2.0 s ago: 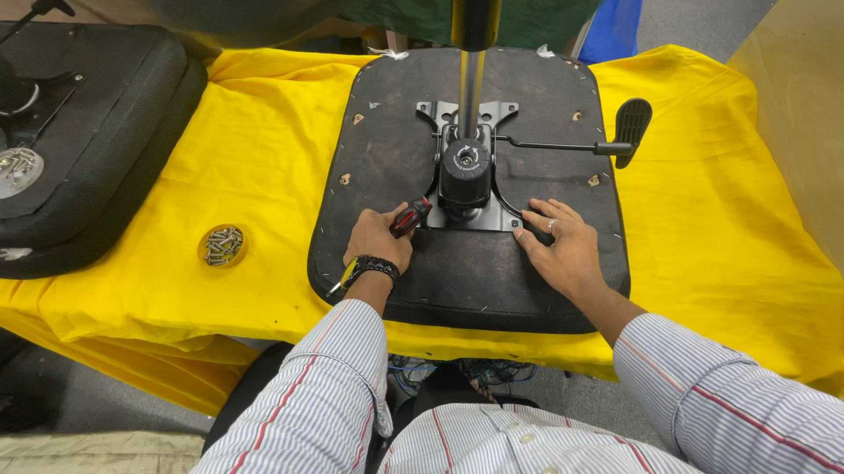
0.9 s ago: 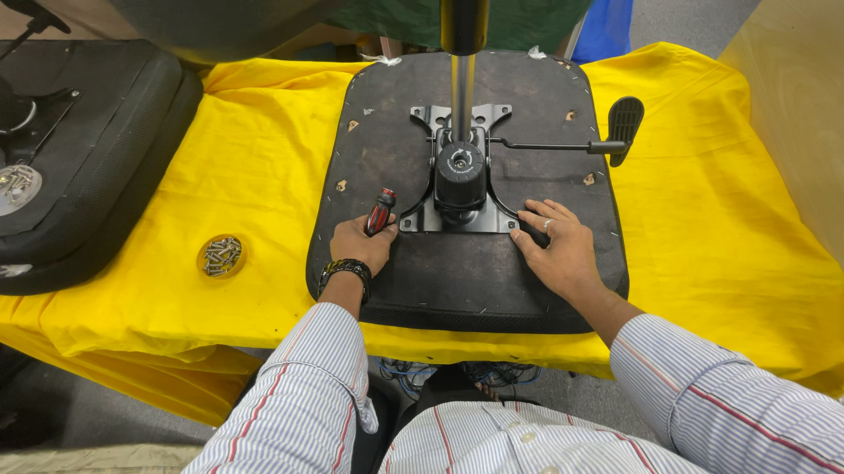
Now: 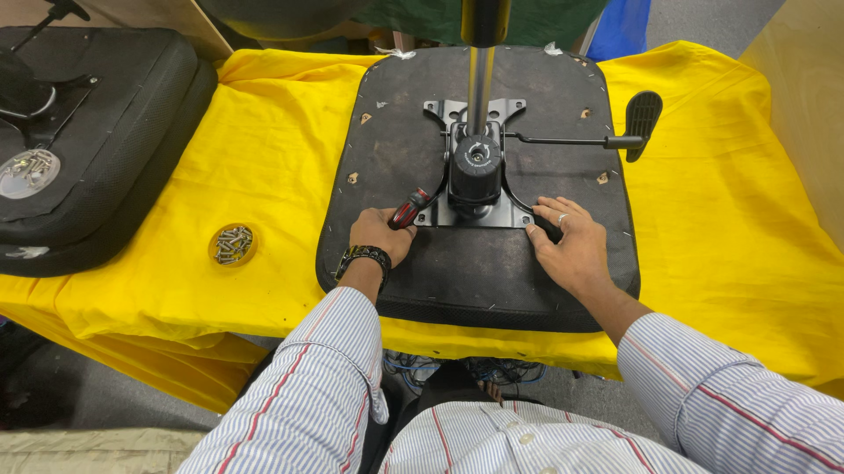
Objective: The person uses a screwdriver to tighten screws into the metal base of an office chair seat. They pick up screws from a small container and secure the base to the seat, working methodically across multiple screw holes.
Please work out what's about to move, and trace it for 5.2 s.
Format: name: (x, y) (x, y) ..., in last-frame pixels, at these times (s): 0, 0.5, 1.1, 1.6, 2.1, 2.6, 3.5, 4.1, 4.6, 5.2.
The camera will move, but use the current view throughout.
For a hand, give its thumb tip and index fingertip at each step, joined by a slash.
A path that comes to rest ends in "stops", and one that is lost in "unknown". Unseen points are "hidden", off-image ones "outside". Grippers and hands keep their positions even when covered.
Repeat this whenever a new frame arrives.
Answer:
red and black screwdriver: (406, 212) (409, 215) (405, 213) (393, 225) (399, 225) (398, 226) (396, 223) stops
metal chair base with column and lever: (475, 154) (474, 153) (479, 152) (485, 156) (510, 151) (547, 134) (527, 141) (527, 142) (516, 129) (527, 129)
right hand: (532, 229)/(537, 211) (526, 231)/(535, 208) (531, 234)/(538, 207) (460, 48)/(471, 70) (475, 54)/(498, 61) (532, 31)/(566, 38) (504, 39)/(529, 46) (505, 58)/(529, 54) (491, 45)/(537, 26) (508, 66)/(523, 54)

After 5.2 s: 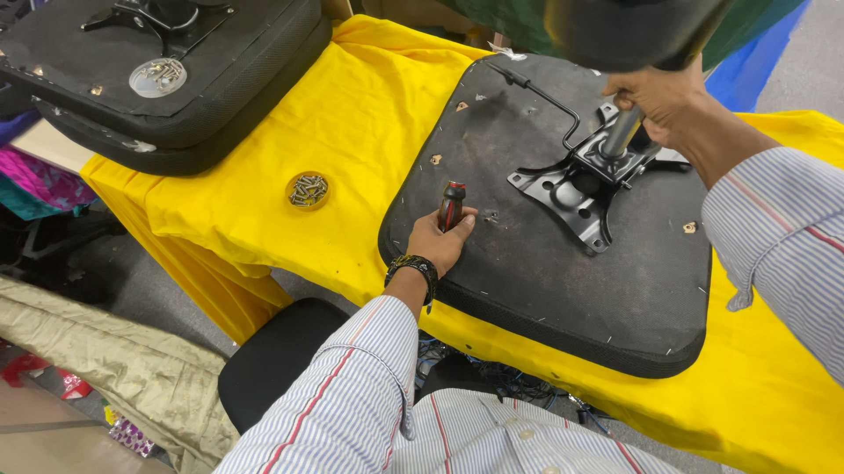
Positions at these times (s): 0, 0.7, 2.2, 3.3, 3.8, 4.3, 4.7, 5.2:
red and black screwdriver: (450, 211) (454, 214) (456, 212) (473, 214) (472, 214) (473, 218) (472, 216) (461, 203)
metal chair base with column and lever: (611, 158) (596, 158) (560, 164) (549, 167) stops
left hand: (472, 218)/(474, 218) (474, 223)/(475, 219) (471, 222)/(466, 218) (464, 235)/(471, 197) (468, 234)/(473, 198) (465, 237)/(470, 199) (463, 237)/(470, 197) (463, 224)/(464, 204)
right hand: (611, 90)/(631, 81) (604, 53)/(629, 68) (620, 146)/(649, 124) (582, 264)/(588, 251) stops

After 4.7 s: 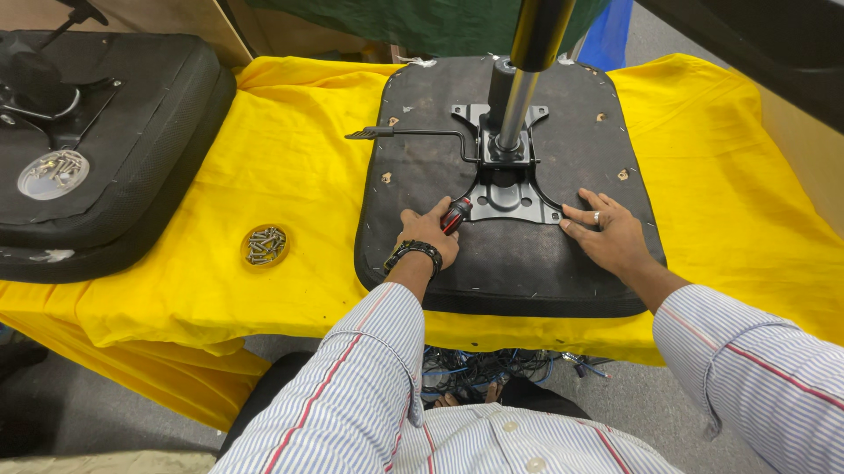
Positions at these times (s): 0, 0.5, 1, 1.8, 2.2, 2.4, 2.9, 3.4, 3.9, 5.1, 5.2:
red and black screwdriver: (454, 217) (439, 208) stops
left hand: (453, 238)/(444, 201) (448, 227)/(440, 209) (452, 229)/(444, 211) (453, 230)/(446, 219) (451, 229)/(443, 213) (452, 228)/(443, 212) (453, 229)/(444, 208) stops

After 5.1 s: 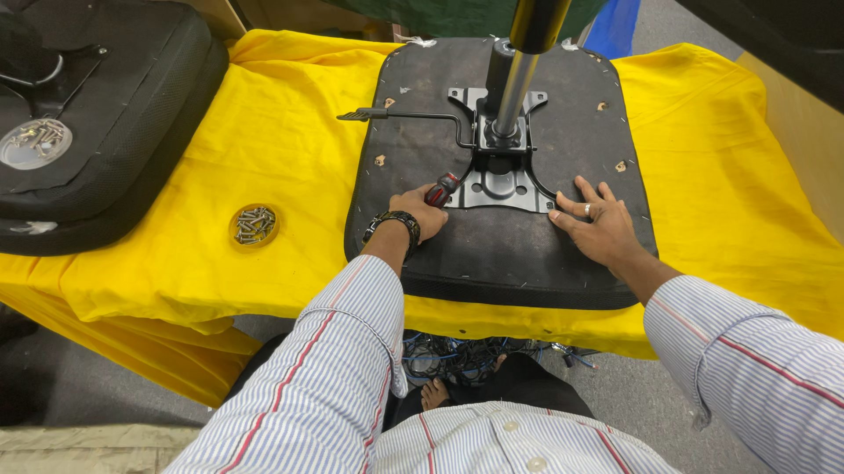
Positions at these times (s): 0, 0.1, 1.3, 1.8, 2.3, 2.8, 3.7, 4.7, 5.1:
red and black screwdriver: (439, 192) (439, 193) (435, 195) (419, 187) (423, 186) (422, 187) (418, 189) (415, 178) (446, 173)
left hand: (442, 216)/(436, 185) (443, 216)/(437, 188) (444, 217)/(432, 192) (444, 206)/(413, 202) (444, 206)/(419, 201) (442, 202)/(415, 198) (440, 204)/(418, 210) (437, 188)/(409, 202) (465, 188)/(455, 186)
right hand: (551, 217)/(556, 203) (551, 217)/(555, 203) (551, 216)/(556, 200) (551, 218)/(555, 195) (543, 218)/(556, 199) (548, 198)/(551, 195) (553, 224)/(560, 207) (551, 220)/(549, 198) (556, 215)/(553, 194)

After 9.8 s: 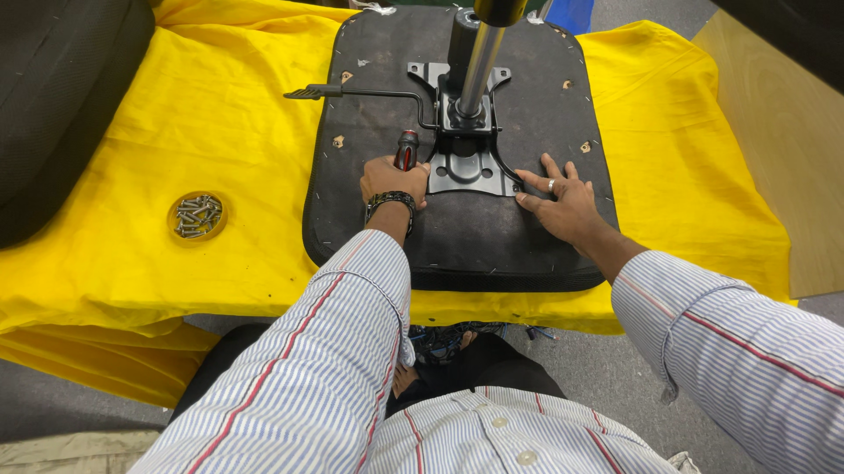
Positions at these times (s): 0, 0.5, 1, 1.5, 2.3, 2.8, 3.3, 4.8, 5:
red and black screwdriver: (406, 153) (410, 151) (411, 150) (414, 150) (366, 192) (382, 195) (285, 213) (445, 232) (451, 232)
left hand: (424, 167)/(414, 172) (428, 164)/(416, 166) (427, 163)/(416, 165) (429, 164)/(421, 168) (391, 205)/(386, 201) (402, 218)/(385, 197) (321, 215)/(296, 230) (444, 257)/(438, 218) (448, 258)/(432, 238)
right hand: (518, 199)/(516, 180) (519, 200)/(516, 180) (521, 202)/(519, 180) (523, 201)/(523, 182) (515, 204)/(515, 184) (508, 206)/(514, 186) (525, 231)/(555, 193) (444, 218)/(439, 226) (453, 217)/(449, 227)

